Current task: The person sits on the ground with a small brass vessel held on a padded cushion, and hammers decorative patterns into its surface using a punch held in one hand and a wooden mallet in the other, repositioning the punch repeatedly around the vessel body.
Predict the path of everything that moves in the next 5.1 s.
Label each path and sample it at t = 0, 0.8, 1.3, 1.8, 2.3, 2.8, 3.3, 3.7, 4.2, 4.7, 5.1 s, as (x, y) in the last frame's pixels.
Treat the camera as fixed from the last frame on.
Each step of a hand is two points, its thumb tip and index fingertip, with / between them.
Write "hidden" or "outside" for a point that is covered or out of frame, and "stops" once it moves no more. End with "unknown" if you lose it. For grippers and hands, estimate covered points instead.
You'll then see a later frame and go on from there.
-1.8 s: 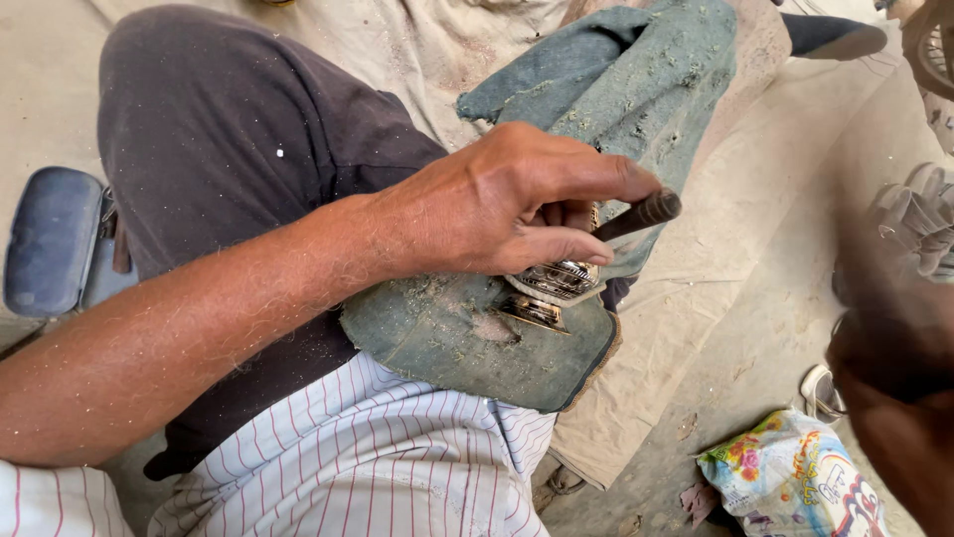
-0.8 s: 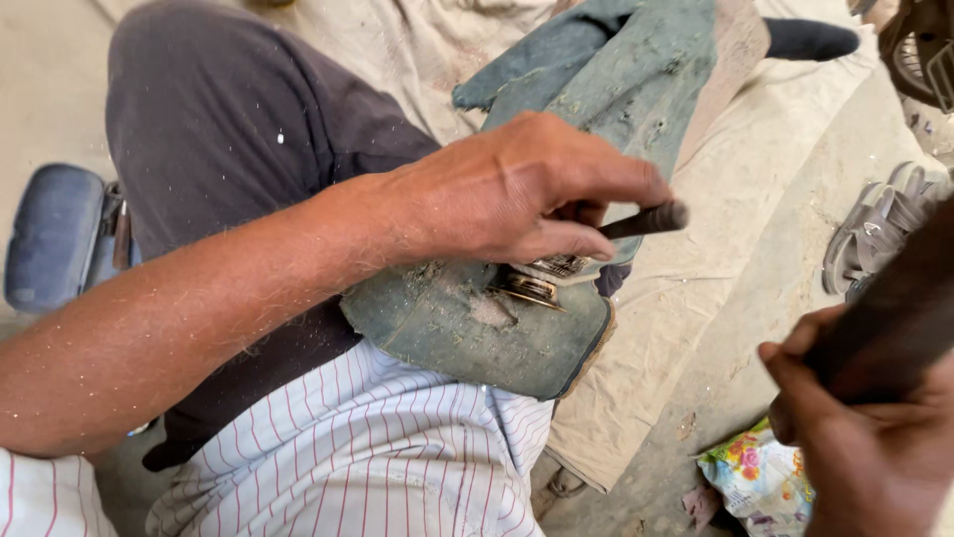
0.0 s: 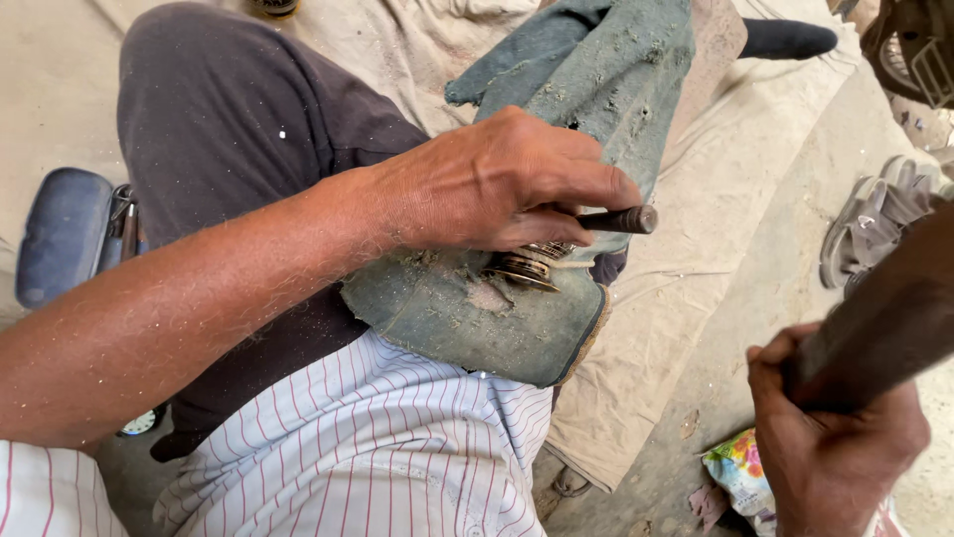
dark metal punch: (604, 221) (590, 213) (620, 208) (607, 226) (609, 217) (618, 240) (616, 223) (491, 246) (519, 281) (501, 274) (469, 242)
wooden mallet stick: (879, 321) (917, 282) (875, 362) (820, 334) (728, 289) (714, 316) (754, 297) (560, 387) (539, 454) stops
small engraved brass vessel: (537, 254) (537, 254) (537, 254) (537, 254) (537, 254) (537, 254) (537, 254) (537, 254) (551, 213) (553, 213) (534, 268)
left hand: (590, 253)/(638, 204) (570, 242)/(611, 194) (601, 239)/(655, 189) (580, 248)/(638, 209) (587, 247)/(638, 203) (587, 258)/(653, 224) (588, 243)/(643, 200) (483, 270)/(502, 227) (483, 295)/(502, 257) (489, 294)/(497, 257) (476, 273)/(482, 228)
right hand: (776, 361)/(803, 354) (804, 336)/(826, 316) (747, 344)/(784, 333) (721, 346)/(762, 328) (718, 349)/(737, 341) (683, 350)/(726, 335) (676, 340)/(707, 320) (559, 377)/(584, 360) (530, 280)/(539, 266) (523, 280)/(535, 264) (557, 318)/(565, 297)

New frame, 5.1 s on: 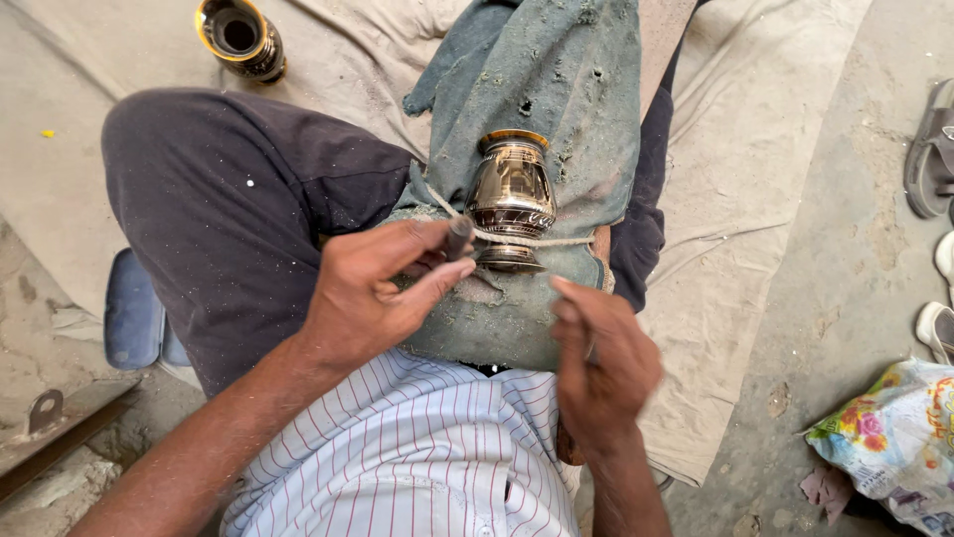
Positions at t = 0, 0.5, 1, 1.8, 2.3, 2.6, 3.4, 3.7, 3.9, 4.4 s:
dark metal punch: (456, 242) (540, 170) (588, 203) (596, 207) (606, 209) (608, 215) (615, 220) (608, 219) (574, 183) (573, 188)
wooden mallet stick: (566, 442) (619, 349) (794, 259) (767, 269) (901, 302) (790, 284) (819, 297) (791, 285) (902, 303) (761, 247)
left hand: (468, 270)/(466, 226) (538, 212)/(547, 152) (568, 226)/(594, 165) (582, 230)/(614, 179) (587, 228)/(631, 181) (590, 242)/(635, 193) (594, 245)/(643, 200) (589, 241)/(634, 199) (570, 217)/(588, 152) (564, 214)/(574, 152)
right hand: (569, 303)/(569, 279) (592, 376)/(636, 314) (716, 366)/(766, 334) (784, 343)/(813, 320) (789, 349)/(823, 317) (793, 350)/(820, 324) (772, 343)/(804, 311) (771, 344)/(792, 322) (777, 347)/(813, 326) (837, 325)/(867, 286)

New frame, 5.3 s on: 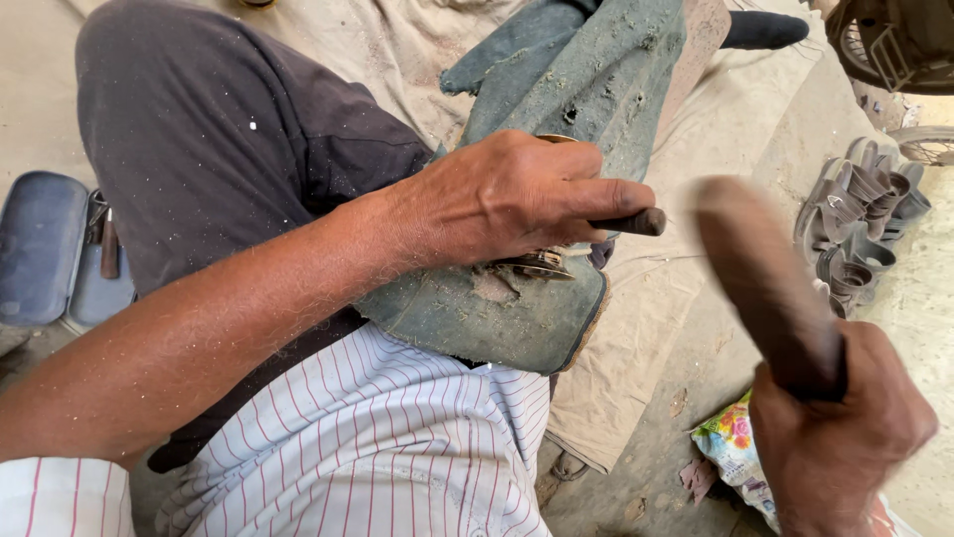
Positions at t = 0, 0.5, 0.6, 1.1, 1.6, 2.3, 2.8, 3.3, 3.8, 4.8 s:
dark metal punch: (617, 222) (631, 229) (630, 232) (629, 234) (598, 188) (579, 194) (588, 200) (588, 207) stops
wooden mallet stick: (771, 294) (890, 350) (768, 306) (855, 336) (886, 300) (751, 227) (862, 239) (734, 264) (823, 277) (738, 261)
left hand: (598, 244)/(652, 200) (605, 248)/(665, 212) (606, 249)/(666, 213) (604, 255)/(669, 219) (594, 220)/(626, 164) (578, 219)/(597, 170) (578, 226)/(611, 178) (581, 230)/(623, 178) (579, 236)/(626, 187) (587, 229)/(640, 172)
right hand: (790, 357)/(807, 368) (785, 360)/(799, 358) (787, 356)/(804, 355) (780, 365)/(802, 361) (773, 347)/(797, 345) (821, 322)/(843, 297) (820, 330)/(844, 298) (815, 328)/(833, 309) (806, 334)/(825, 322) (795, 305)/(826, 282)

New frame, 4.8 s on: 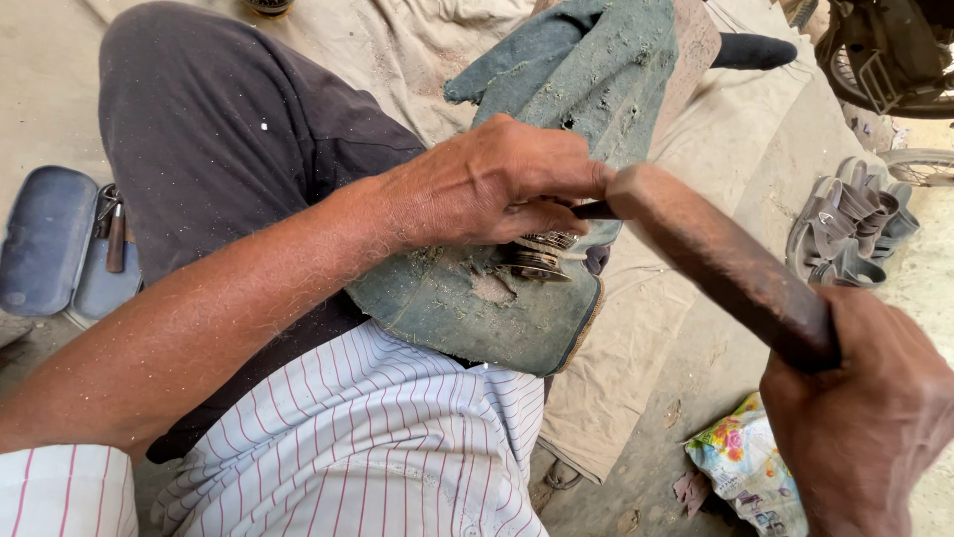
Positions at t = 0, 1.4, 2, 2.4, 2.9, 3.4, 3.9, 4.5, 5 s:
dark metal punch: (590, 210) (605, 193) (616, 210) (619, 218) (608, 216) (610, 161) (615, 175) stops
wooden mallet stick: (727, 268) (835, 301) (798, 343) (739, 287) (723, 281) (802, 258) (801, 243) (748, 196) (717, 220)
left hand: (582, 234)/(633, 180) (589, 225)/(634, 169) (602, 239)/(650, 195) (598, 242)/(653, 200) (587, 240)/(628, 200) (592, 199)/(627, 133) (598, 216)/(635, 152) stops
right hand: (782, 312)/(811, 289) (747, 311)/(783, 295) (731, 316)/(778, 300) (702, 326)/(730, 309) (704, 322)/(732, 298) (714, 316)/(748, 282) (717, 307)/(741, 265) (716, 299)/(736, 261) (726, 295)/(749, 256)

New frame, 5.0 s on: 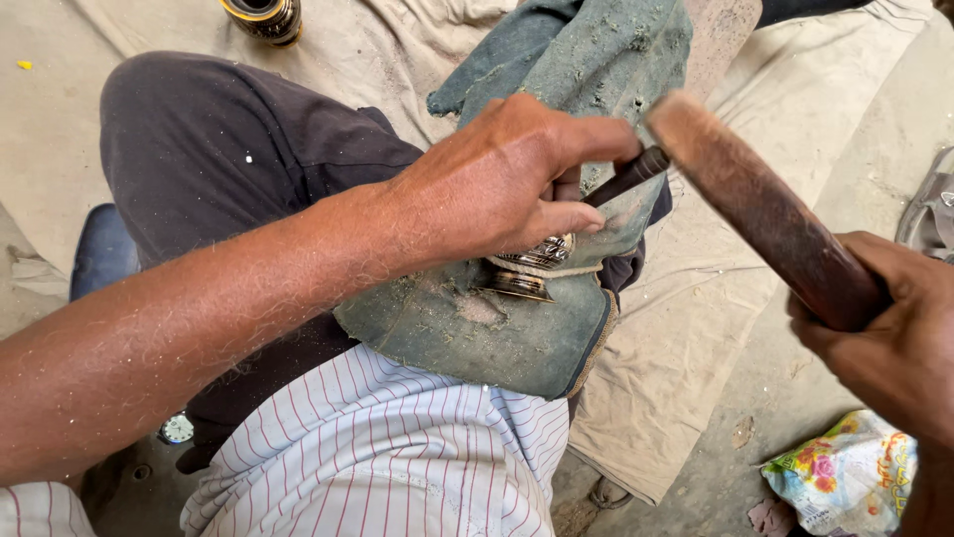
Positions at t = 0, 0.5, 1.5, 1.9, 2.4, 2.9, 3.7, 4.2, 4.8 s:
dark metal punch: (619, 182) (621, 177) (614, 175) (612, 177) (612, 174) (609, 173) (603, 171) (599, 165) (594, 161)
wooden mallet stick: (772, 216) (861, 208) (901, 217) (841, 143) (819, 190) (893, 151) (882, 192) outside outside
left hand: (596, 225)/(633, 150) (600, 226)/(637, 148) (595, 228)/(623, 150) (596, 226)/(627, 143) (598, 224)/(626, 142) (596, 221)/(626, 134) (587, 224)/(610, 141) (585, 221)/(611, 140) (585, 215)/(607, 132)
right hand: (786, 306)/(814, 258) (785, 290)/(820, 248) (813, 267)/(832, 234) (843, 288)/(862, 236) (881, 289)/(909, 265) (866, 270)/(892, 207) (895, 273)/(919, 206) (883, 271)/(899, 212) (935, 240)/(953, 177)

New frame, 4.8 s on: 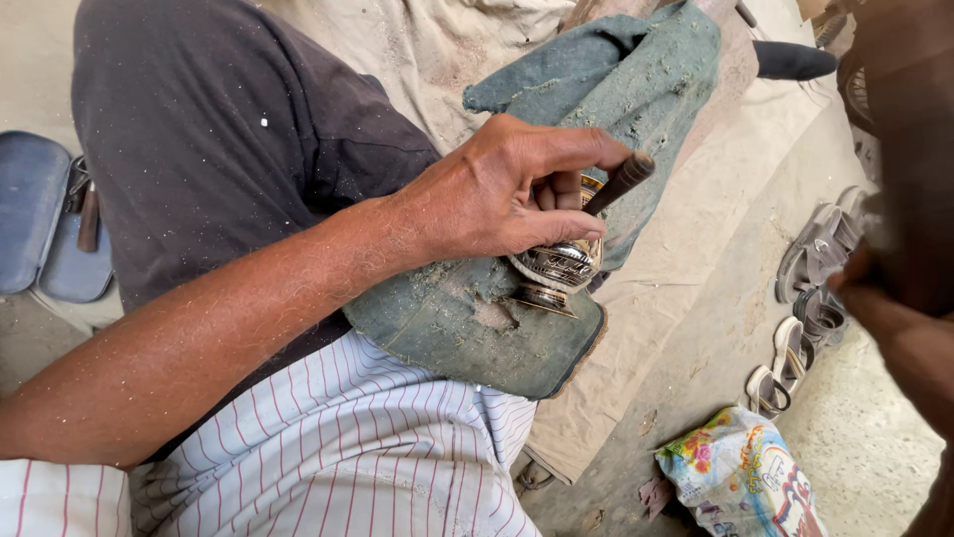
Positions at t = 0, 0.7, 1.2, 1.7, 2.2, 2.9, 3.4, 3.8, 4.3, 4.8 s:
dark metal punch: (614, 186) (581, 176) (496, 267) (528, 303) (583, 211) (588, 231) (575, 249) (601, 243) (602, 249) (608, 253)
wooden mallet stick: (912, 164) (876, 214) (549, 418) (549, 418) (574, 353) (791, 434) (686, 337) (707, 342) (696, 343) (792, 364)
small engraved brass vessel: (560, 254) (560, 254) (560, 254) (578, 246) (571, 268) stops
left hand: (598, 235)/(631, 161) (575, 223)/(595, 155) (491, 295)/(494, 259) (503, 303)/(524, 277) (565, 248)/(606, 189) (576, 262)/(605, 225) (578, 260)/(608, 229) (581, 263)/(619, 233) (578, 267)/(630, 232) (577, 269)/(636, 239)
right hand: (839, 289)/(860, 242) (791, 338)/(828, 305) (566, 377)/(582, 361) (548, 332)/(564, 306) (534, 403)/(571, 345) (685, 415)/(732, 388) (698, 404)/(747, 398) (694, 418)/(734, 403) (682, 420)/(722, 415) (675, 410)/(717, 410)

